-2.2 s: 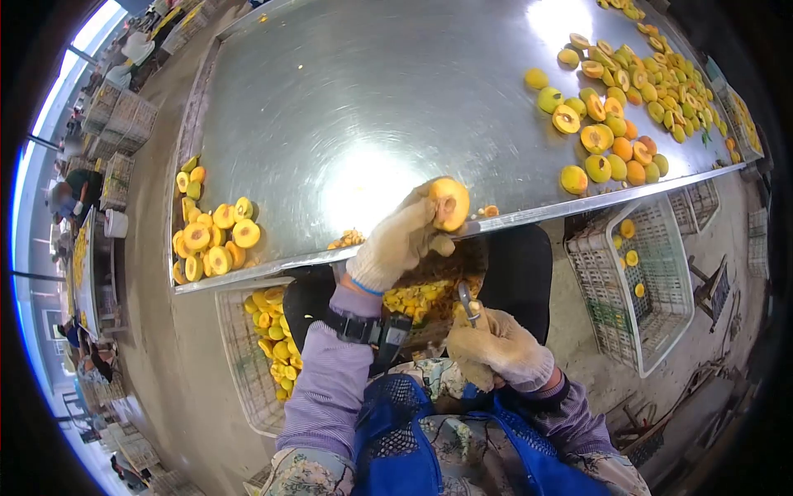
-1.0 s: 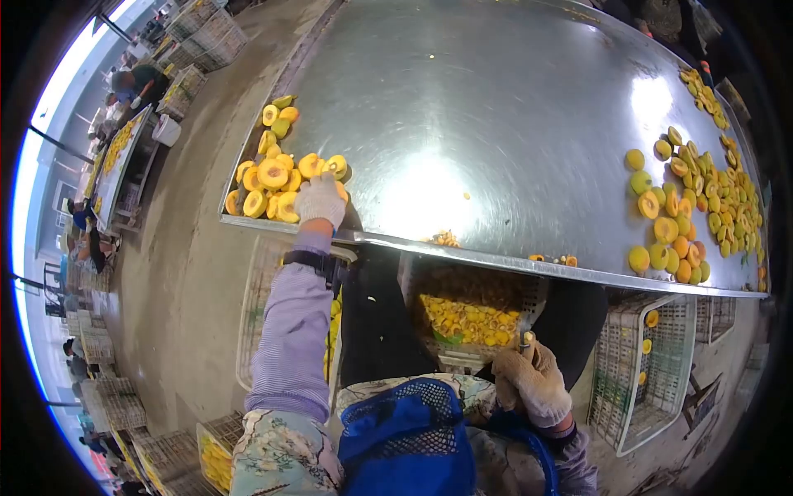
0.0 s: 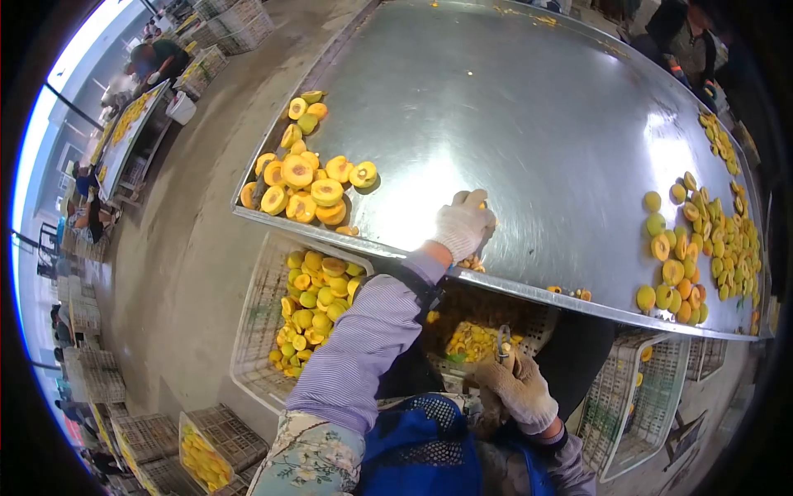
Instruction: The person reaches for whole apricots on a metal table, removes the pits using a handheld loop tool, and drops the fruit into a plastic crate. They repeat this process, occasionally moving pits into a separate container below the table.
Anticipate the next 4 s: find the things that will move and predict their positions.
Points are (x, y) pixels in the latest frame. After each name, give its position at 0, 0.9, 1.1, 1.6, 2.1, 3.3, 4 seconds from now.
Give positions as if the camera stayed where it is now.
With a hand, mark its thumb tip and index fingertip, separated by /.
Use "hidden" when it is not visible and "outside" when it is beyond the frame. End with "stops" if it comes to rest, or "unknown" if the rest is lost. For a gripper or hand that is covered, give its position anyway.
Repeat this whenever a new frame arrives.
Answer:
metal loop pitting tool: (506, 348) (504, 339) (502, 342) (500, 349) (523, 341) (514, 368) (520, 387)
orange apricot half: (481, 206) (368, 218) stops
yellow-green apricot half: (363, 175) (385, 174) (430, 223) (497, 336) (528, 351) (524, 365) hidden
left hand: (487, 234)/(485, 223) (392, 187)/(383, 171) (435, 220)/(437, 204) (464, 295)/(499, 292) (506, 347)/(512, 316) (494, 323)/(521, 315) (531, 364)/(548, 342)
right hand: (482, 370)/(485, 384) (486, 356)/(485, 372) (484, 361)/(489, 377) (476, 374)/(487, 383) (505, 360)/(526, 338) (489, 395)/(497, 387) (498, 415)/(494, 421)

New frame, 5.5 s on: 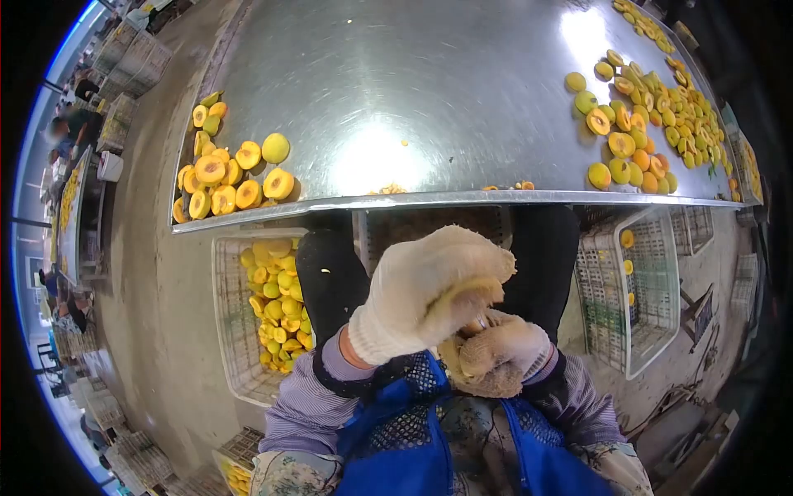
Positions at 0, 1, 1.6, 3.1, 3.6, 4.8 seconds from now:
metal loop pitting tool: (472, 326) (472, 334) (442, 334) (430, 273) (406, 311) hidden
green-skinned apricot half: (275, 149) (275, 149) (275, 149) (289, 130) (263, 222) (336, 281)
left hand: (488, 289)/(494, 267) (490, 296)/(501, 270) (458, 236)/(494, 244) (285, 144)/(280, 132) (208, 215)/(239, 182) (301, 288)/(319, 266)
right hand: (463, 348)/(459, 366) (469, 367)/(462, 369) (460, 374)/(441, 374) (420, 297)/(421, 303) (397, 348)/(403, 353) (327, 346)/(346, 352)

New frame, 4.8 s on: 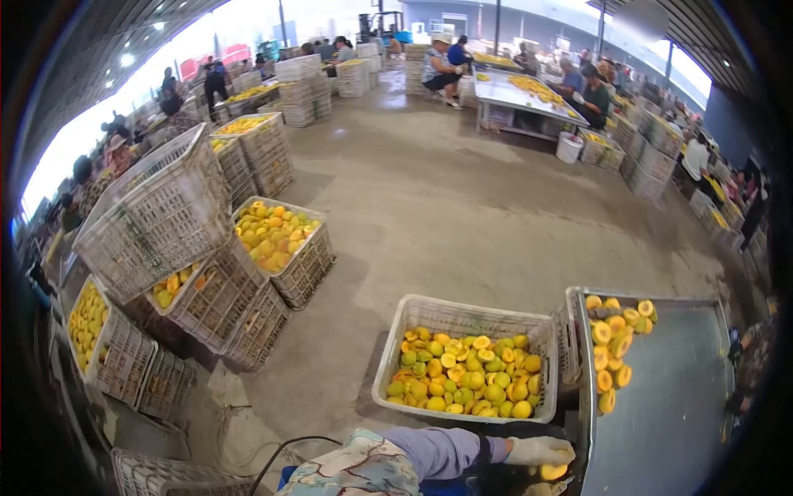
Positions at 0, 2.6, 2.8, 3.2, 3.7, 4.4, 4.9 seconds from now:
green-skinned apricot half: (553, 470) (552, 470) (552, 468) (588, 451) (605, 429) (620, 405) (620, 405)
left hand: (570, 458)/(571, 462) (568, 460)/(570, 461) (567, 459)/(571, 458) (592, 455)/(602, 444) (626, 408)/(630, 400) (644, 381)/(646, 375) (653, 332)/(661, 318)
right hand: (543, 485)/(533, 495) (609, 490)/(626, 494) (605, 495)/outside (604, 489)/outside (602, 488)/outside (600, 490)/outside (595, 492)/outside

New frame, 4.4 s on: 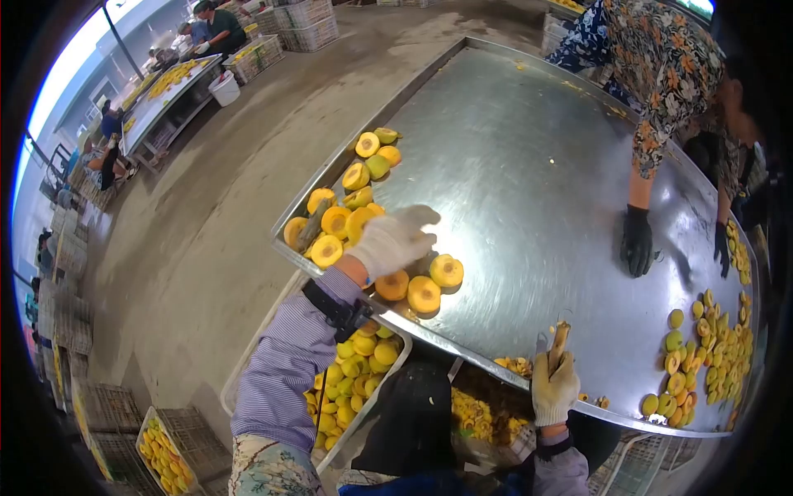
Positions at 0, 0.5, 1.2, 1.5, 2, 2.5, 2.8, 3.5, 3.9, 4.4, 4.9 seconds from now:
metal loop pitting tool: (559, 343) (556, 345) (548, 341) (562, 340) (550, 341) (553, 336) (560, 335) (519, 434) (535, 457) (536, 484) (557, 480)
handful of apricot halves: (378, 149) (386, 136) (460, 181) (532, 299) (550, 333) stops
yellow apricot half: hidden hidden (390, 204) (390, 204) (444, 253) (515, 319) (527, 330) (510, 443) (532, 479) (539, 472) (543, 469)
left hand: (433, 239)/(433, 221) (401, 154)/(397, 129) (470, 222)/(466, 183) (524, 330)/(537, 295) (401, 206)/(395, 199) (516, 334)/(525, 297) (518, 340)/(521, 310) (523, 429)/(538, 392) (552, 474)/(566, 441) (538, 451)/(560, 430) (544, 480)/(555, 439)
right hand: (543, 356)/(553, 363) (542, 361)/(550, 366) (536, 362)/(547, 364) (545, 359)/(552, 364) (542, 361)/(549, 365) (544, 358)/(552, 363) (549, 359)/(554, 367) (512, 456)/(513, 446) (517, 473)/(529, 450) outside/(524, 490) outside/(538, 490)

